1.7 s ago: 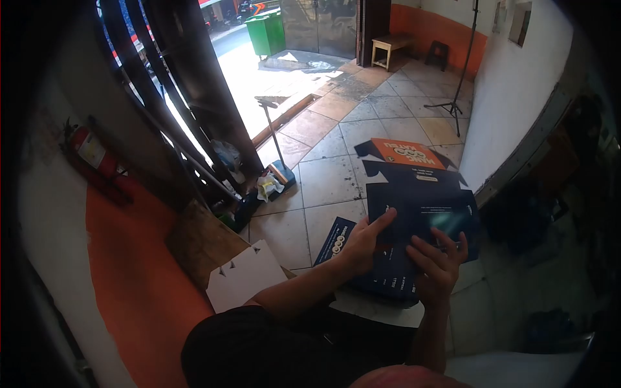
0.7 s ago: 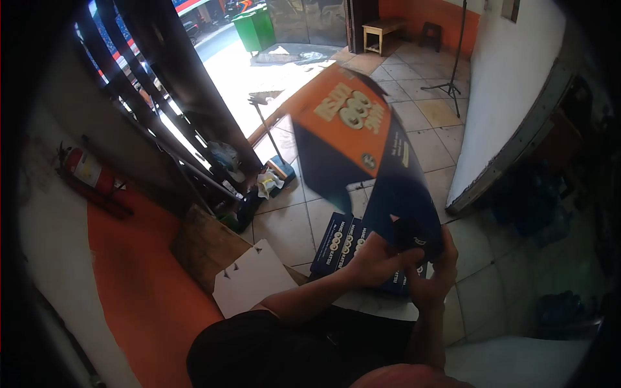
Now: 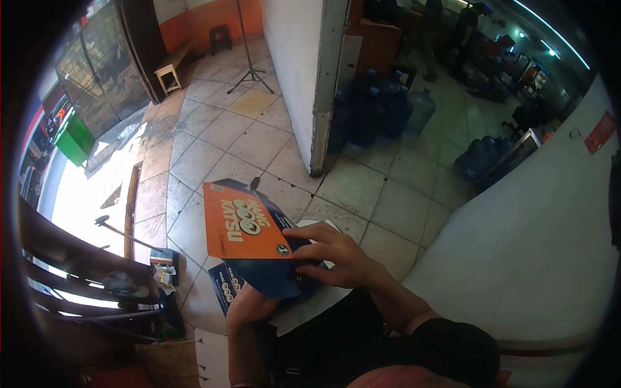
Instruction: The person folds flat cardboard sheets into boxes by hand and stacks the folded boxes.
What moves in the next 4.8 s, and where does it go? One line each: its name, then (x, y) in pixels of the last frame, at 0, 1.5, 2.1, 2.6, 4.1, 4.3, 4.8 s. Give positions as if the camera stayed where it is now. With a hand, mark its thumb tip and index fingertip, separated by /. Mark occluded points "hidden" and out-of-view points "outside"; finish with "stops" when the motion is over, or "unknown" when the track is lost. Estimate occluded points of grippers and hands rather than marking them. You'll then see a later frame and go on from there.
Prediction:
navy and orange cardboard box: (267, 238) (274, 193) (235, 224) (255, 233) (292, 236) (292, 221) (301, 218)
left hand: (294, 294)/(292, 274) (263, 240)/(242, 222) (262, 239)/(256, 225) (282, 253)/(275, 235) (276, 279)/(288, 271) (264, 260)/(272, 248) (290, 249)/(279, 223)
right hand: (304, 272)/(303, 260) (307, 263)/(350, 183) (297, 266)/(290, 233) (297, 260)/(303, 247) (359, 205)/(325, 193) (362, 220)/(335, 185) (365, 225)/(346, 180)

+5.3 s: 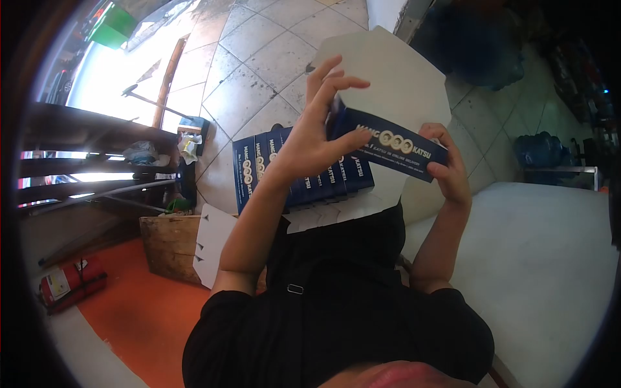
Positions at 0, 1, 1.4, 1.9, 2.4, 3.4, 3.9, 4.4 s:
navy and orange cardboard box: (388, 121) (373, 153) (375, 155) (373, 153) stops
left hand: (368, 132)/(366, 90) (342, 125)/(336, 114) (347, 128)/(339, 117) (354, 133)/(340, 116) (353, 133)/(345, 117) (350, 132)/(340, 116) (352, 135)/(342, 116) (354, 137)/(346, 117)
right hand: (428, 168)/(422, 139) (378, 176)/(376, 181) (377, 196)/(374, 185) (373, 193)/(368, 181) (375, 187)/(368, 180) (377, 195)/(370, 183) (364, 202)/(359, 192) (369, 170)/(357, 175)

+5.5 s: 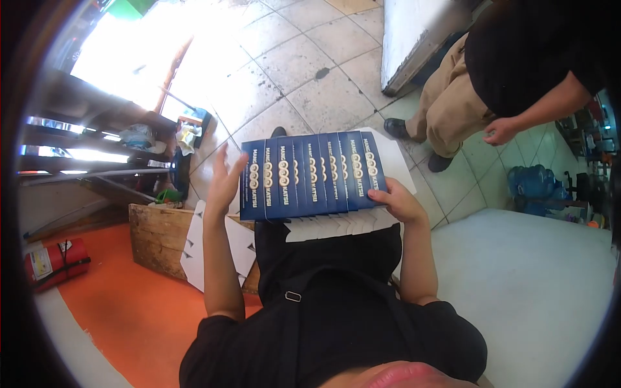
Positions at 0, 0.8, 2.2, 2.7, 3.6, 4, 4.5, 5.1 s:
navy and orange cardboard box: (218, 248) (218, 248) (218, 248) (219, 230) (205, 253) (71, 213) (332, 104) (272, 153)
left hand: (244, 155)/(227, 144) (242, 173)/(242, 170) (219, 217)/(199, 212) (215, 221)/(209, 212) (208, 226)/(202, 219) (165, 181)/(145, 163) (271, 207)/(307, 135) (300, 186)/(282, 171)
right hand: (368, 191)/(360, 181) (370, 190)/(363, 184) (386, 173)/(380, 174) (398, 170)/(392, 169) (405, 167)/(399, 168) (401, 161)/(391, 147) (345, 194)/(339, 180) (368, 178)/(364, 167)

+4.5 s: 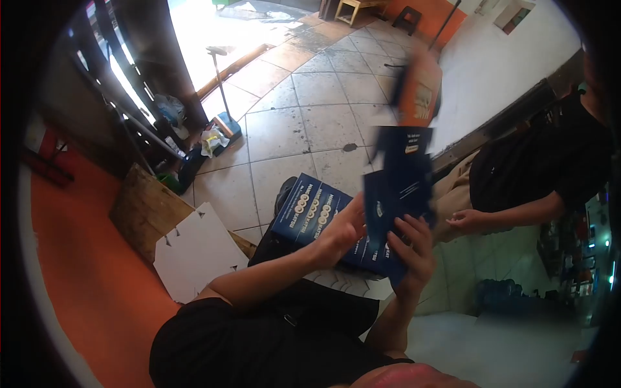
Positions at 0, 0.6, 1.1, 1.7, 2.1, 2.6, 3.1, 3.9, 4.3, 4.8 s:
navy and orange cardboard box: (403, 179) (339, 195) (316, 155) (417, 205) (390, 219) (407, 213) (410, 191) (368, 184) (354, 216) (378, 196)
left hand: (355, 232)/(383, 193) (368, 227)/(359, 210) (385, 229)/(381, 208) (379, 242)/(384, 232) (372, 253)/(394, 225) (389, 242)/(402, 187) (385, 213)/(382, 202) (383, 229)/(384, 215) (384, 212)/(386, 195) (377, 232)/(396, 225)
right hand: (388, 247)/(388, 235) (408, 241)/(417, 230) (381, 243)/(398, 215) (444, 263)/(440, 219) (392, 246)/(402, 232) (389, 256)/(408, 229) (401, 248)/(455, 216) (399, 251)/(411, 227) (375, 251)/(391, 228) (380, 253)/(418, 225)

